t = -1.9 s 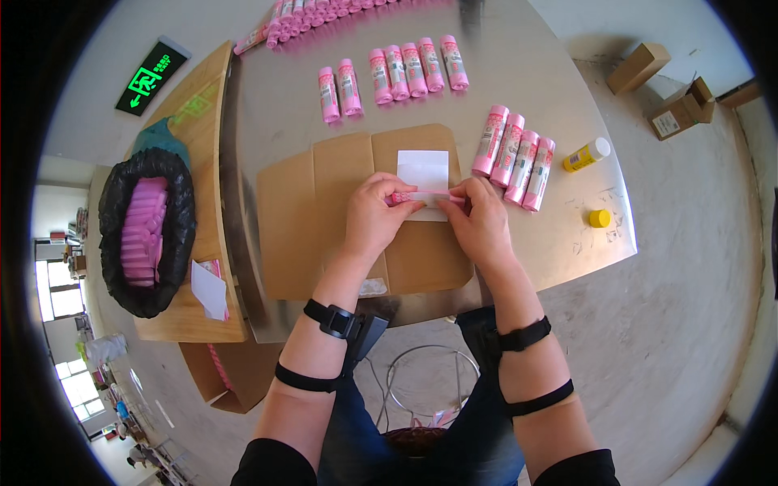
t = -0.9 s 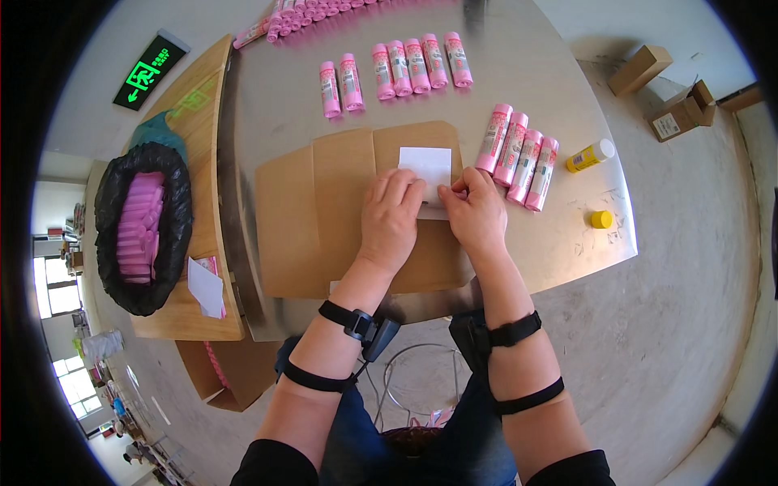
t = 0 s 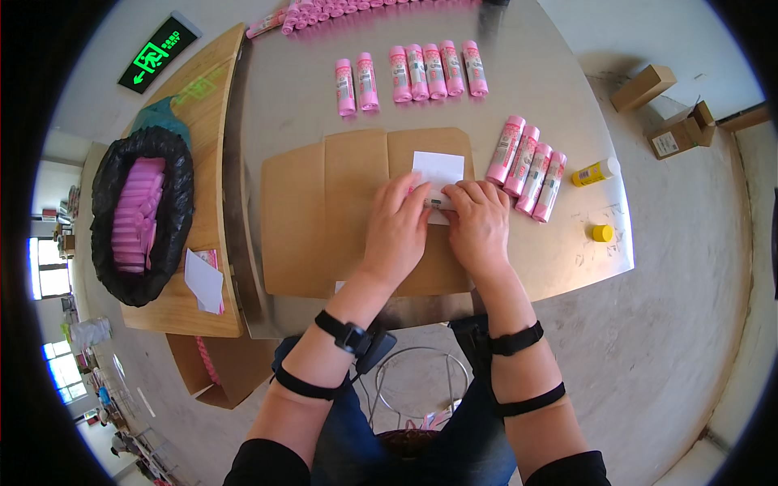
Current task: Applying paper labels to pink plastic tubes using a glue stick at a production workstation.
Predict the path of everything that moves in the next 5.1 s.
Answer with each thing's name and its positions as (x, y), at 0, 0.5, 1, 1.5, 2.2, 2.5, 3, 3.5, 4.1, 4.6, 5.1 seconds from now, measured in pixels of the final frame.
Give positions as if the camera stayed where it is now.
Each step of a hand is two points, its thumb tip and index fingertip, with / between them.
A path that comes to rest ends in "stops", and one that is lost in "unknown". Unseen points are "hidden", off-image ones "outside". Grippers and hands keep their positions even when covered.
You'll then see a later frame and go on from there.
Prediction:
pink plastic roll: (435, 198) (423, 207) (394, 226) (399, 231) (406, 234) (403, 235) (403, 236) (403, 238) (400, 243) (402, 248) (408, 253)
pink printed paper label with white back: (438, 180) (425, 196) (393, 210) (398, 235) (408, 238) (404, 239) (405, 240) (404, 243) (402, 246) (405, 252) (417, 256)
left hand: (426, 212)/(430, 192) (401, 211)/(416, 209) (379, 214)/(384, 210) (387, 230)/(386, 218) (391, 235)/(396, 228) (386, 235)/(392, 234) (386, 236)/(391, 235) (381, 238)/(390, 234) (378, 244)/(392, 232) (384, 249)/(394, 242) (394, 268)/(401, 255)
right hand: (454, 210)/(451, 191) (453, 217)/(445, 200) (422, 239)/(410, 218) (420, 235)/(421, 219) (425, 229)/(431, 230) (423, 231)/(430, 235) (423, 233)/(425, 233) (425, 232)/(426, 231) (425, 239)/(419, 229) (432, 242)/(426, 236) (442, 245)/(439, 236)

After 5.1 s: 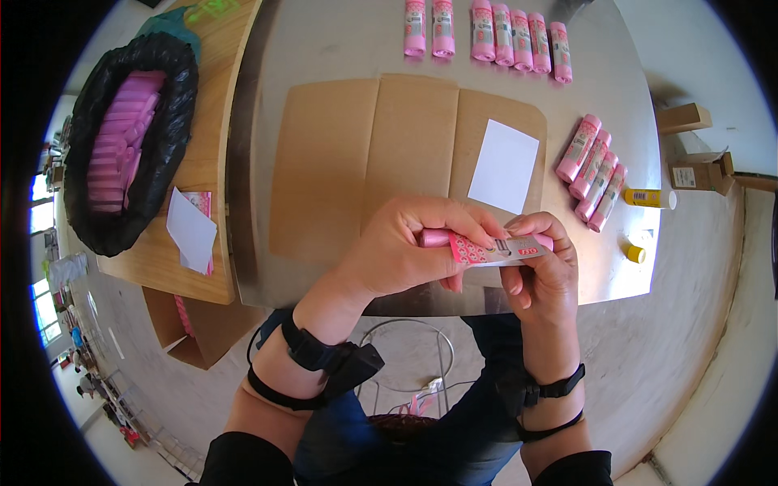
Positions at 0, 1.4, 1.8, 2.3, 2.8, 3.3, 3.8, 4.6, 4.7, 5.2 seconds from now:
pink plastic roll: (486, 243) (481, 232) (481, 233) (479, 236) (481, 237) (490, 248) (479, 242) (476, 228) (478, 229) (455, 229)
pink printed paper label with white back: (496, 249) (479, 232) (477, 234) (478, 238) (480, 242) (495, 252) (483, 244) (477, 229) (480, 232) (453, 228)
left hand: (471, 259)/(485, 247) (459, 234)/(471, 217) (460, 234)/(471, 218) (457, 240)/(473, 225) (453, 237)/(475, 230) (472, 272)/(490, 249) (467, 257)/(483, 240) (459, 222)/(466, 208) (462, 226)/(469, 212) (423, 161)/(435, 192)
right hand: (521, 241)/(521, 230) (503, 235)/(500, 223) (500, 233)/(498, 223) (500, 238)/(501, 229) (505, 237)/(508, 229) (519, 243)/(521, 231) (514, 237)/(512, 226) (496, 242)/(498, 225) (501, 244)/(501, 225) (462, 249)/(468, 233)

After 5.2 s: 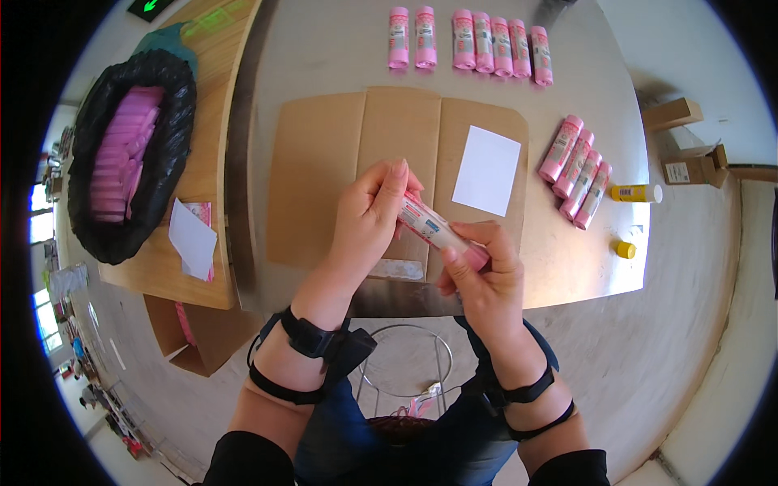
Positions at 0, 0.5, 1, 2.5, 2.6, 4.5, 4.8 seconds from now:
pink plastic roll: (438, 231) (424, 247) (433, 256) (438, 255) (441, 252) (604, 198) (599, 201)
pink printed paper label with white back: (435, 230) (424, 247) (432, 255) (438, 255) (441, 252) (604, 198) (599, 201)
left hand: (404, 168)/(418, 197) (410, 168)/(421, 207) (423, 180)/(440, 207) (423, 184)/(447, 184) (429, 187)/(450, 186) (324, 151)/(342, 141) (183, 166)/(193, 156)
right hand: (445, 250)/(451, 234) (440, 233)/(409, 251) (445, 225)/(413, 256) (455, 212)/(417, 255) (458, 210)/(419, 252) (587, 199)/(600, 194) (595, 205)/(601, 208)

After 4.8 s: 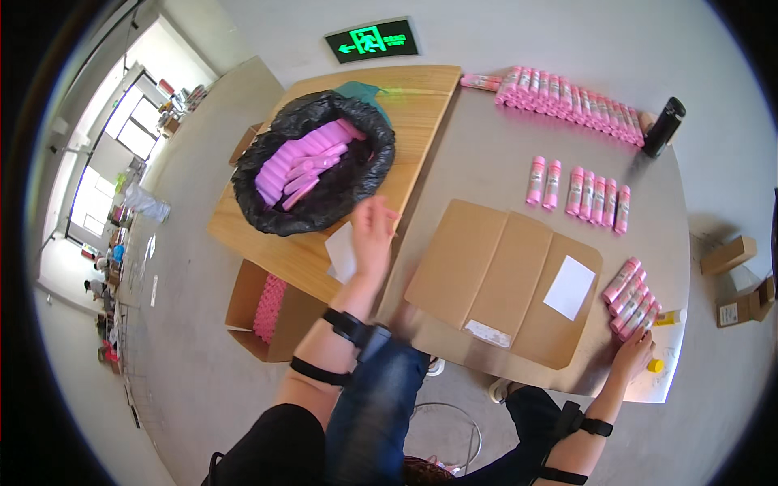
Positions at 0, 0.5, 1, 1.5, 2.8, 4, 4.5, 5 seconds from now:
pink plastic roll: hidden (305, 186) (306, 189) (475, 279) (565, 325) (556, 324) stops
left hand: (379, 202)/(385, 199) (297, 198)/(296, 191) (298, 197)/(294, 190) (471, 291)/(483, 283) (558, 312)/(577, 334) (545, 336)/(549, 318) (549, 331)/(550, 318) (546, 325)/(551, 311)
right hand: (641, 328)/(647, 332) (641, 323)/(651, 318) (624, 314)/(630, 308) (562, 316)/(569, 304) (602, 305)/(577, 302) (575, 326)/(573, 323) stops

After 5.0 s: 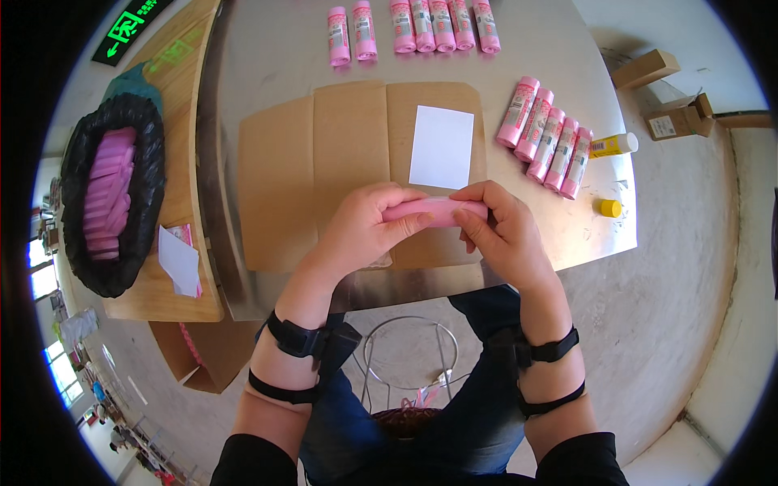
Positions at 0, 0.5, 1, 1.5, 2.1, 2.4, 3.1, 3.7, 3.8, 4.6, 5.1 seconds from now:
pink plastic roll: (435, 211) (435, 206) (446, 186) (444, 155) (460, 157) (454, 157) (458, 158) (450, 158) (450, 158) (447, 146) (445, 152)
left hand: (426, 221)/(425, 197) (426, 213)/(422, 193) (428, 189)/(431, 174) (426, 158)/(429, 147) (416, 184)/(445, 153) (420, 179)/(446, 151) (409, 179)/(453, 147) (421, 169)/(445, 146) (426, 168)/(443, 147) (439, 148)/(433, 135) (437, 157)/(429, 147)
right hand: (461, 209)/(459, 207) (461, 209)/(460, 202) (470, 192)/(471, 185) (472, 168)/(474, 158) (472, 169)/(473, 162) (470, 167)/(472, 161) (471, 167)/(474, 160) (470, 167)/(472, 161) (471, 168)/(474, 161) (469, 163)/(473, 151) (468, 163)/(469, 153)

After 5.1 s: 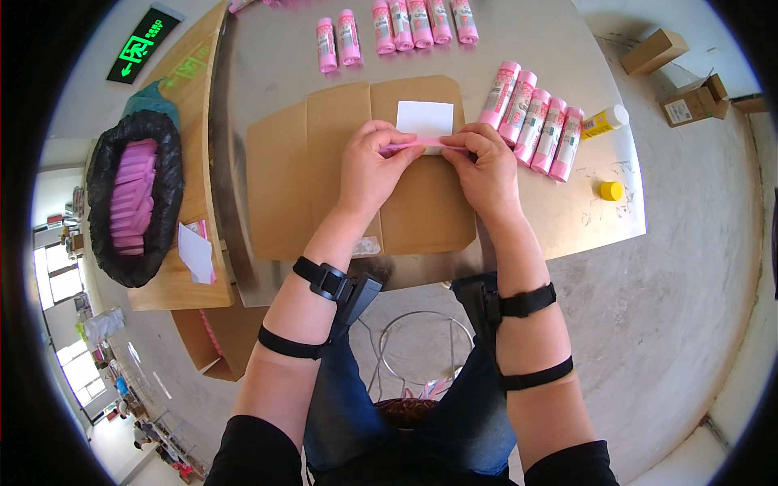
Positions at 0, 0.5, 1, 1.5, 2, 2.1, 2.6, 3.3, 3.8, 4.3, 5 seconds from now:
pink plastic roll: (427, 143) (427, 144) (427, 141) (426, 135) (425, 130) (426, 127) (422, 113) (445, 81) (459, 82) (401, 163) (399, 156)
pink printed paper label with white back: (425, 126) (426, 128) (427, 128) (426, 122) (426, 123) (425, 121) (417, 113) (442, 90) (451, 77) (385, 162) (385, 161)
left hand: (419, 149)/(412, 139) (421, 150)/(419, 137) (422, 136)/(415, 136) (420, 123)/(412, 125) (416, 138)/(419, 120) (415, 138)/(419, 119) (409, 161)/(406, 134) (417, 180)/(419, 153) (411, 175)/(411, 153) (370, 184)/(350, 174) (355, 176)/(347, 175)
right hand: (450, 152)/(450, 142) (454, 157)/(454, 145) (454, 142)/(457, 139) (440, 153)/(438, 128) (444, 139)/(441, 117) (444, 136)/(441, 116) (439, 125)/(442, 115) (454, 95)/(464, 89) (470, 84)/(448, 82) (406, 168)/(387, 168) (400, 167)/(389, 169)

